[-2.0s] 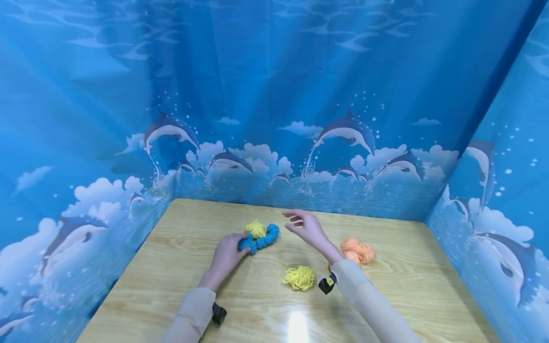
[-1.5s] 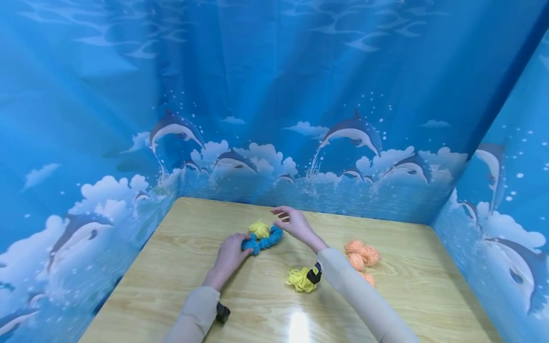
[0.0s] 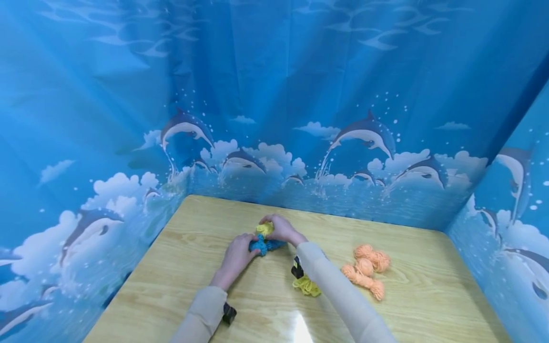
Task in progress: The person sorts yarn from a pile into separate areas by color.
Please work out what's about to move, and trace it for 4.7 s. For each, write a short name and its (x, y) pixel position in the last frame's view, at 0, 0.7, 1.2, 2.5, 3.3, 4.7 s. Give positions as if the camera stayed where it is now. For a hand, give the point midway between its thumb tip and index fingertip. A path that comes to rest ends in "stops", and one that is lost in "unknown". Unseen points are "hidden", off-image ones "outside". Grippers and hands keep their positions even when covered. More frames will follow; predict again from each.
small yellow yarn bundle: (264, 229) (266, 221) (274, 221) (301, 233) (308, 254) (309, 260)
right hand: (262, 231) (263, 221) (271, 221) (298, 233) (304, 254) (306, 255)

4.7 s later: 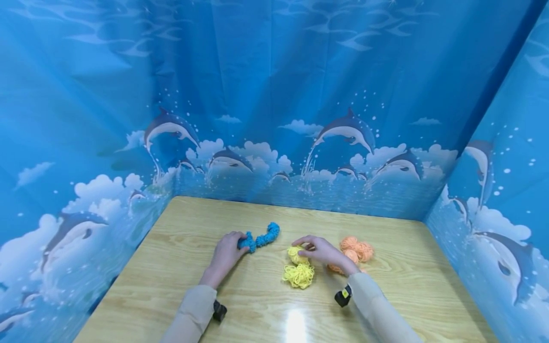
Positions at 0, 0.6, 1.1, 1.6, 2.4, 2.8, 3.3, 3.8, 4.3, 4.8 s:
round blue yarn bundle: (246, 243) (247, 243) (247, 242) (247, 248) (244, 261) stops
left hand: (248, 243) (250, 241) (251, 241) (250, 247) (247, 261) stops
right hand: (294, 249) (294, 249) (293, 248) (293, 248) (293, 241) (287, 228) (271, 223) (262, 234) stops

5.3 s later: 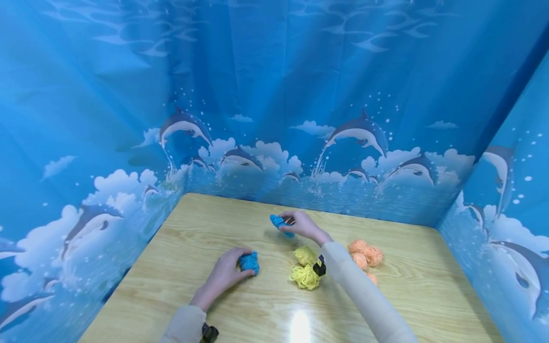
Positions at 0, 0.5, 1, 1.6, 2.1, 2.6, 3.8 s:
long twisted blue yarn skein: (282, 225) (280, 226) (274, 233) (267, 251) (263, 263) (263, 264) (267, 265)
right hand: (278, 223) (277, 221) (272, 227) (264, 244) (259, 253) (259, 252) (266, 256)

